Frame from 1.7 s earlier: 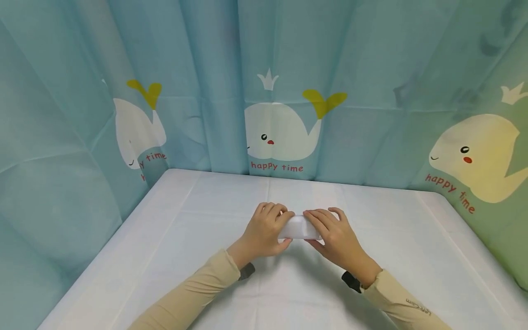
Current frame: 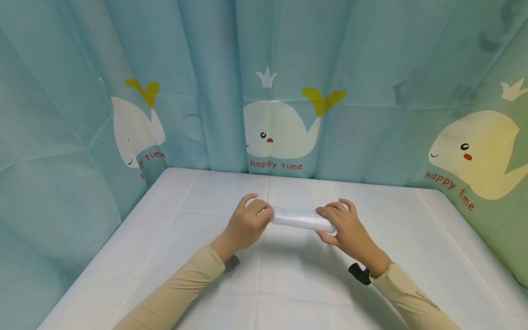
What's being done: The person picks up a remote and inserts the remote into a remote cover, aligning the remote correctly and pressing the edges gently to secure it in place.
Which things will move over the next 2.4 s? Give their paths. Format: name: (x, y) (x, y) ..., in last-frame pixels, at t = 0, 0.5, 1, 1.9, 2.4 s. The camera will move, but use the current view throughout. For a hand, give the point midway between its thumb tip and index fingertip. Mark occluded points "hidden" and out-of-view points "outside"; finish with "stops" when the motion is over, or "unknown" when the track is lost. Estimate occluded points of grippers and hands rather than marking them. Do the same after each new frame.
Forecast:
white and blue remote in clear cover: (302, 219) (301, 217) (300, 215) (293, 216) (283, 219)
left hand: (269, 215) (275, 223) (274, 217) (276, 212) (262, 215)
right hand: (317, 221) (316, 218) (318, 218) (309, 220) (297, 224)

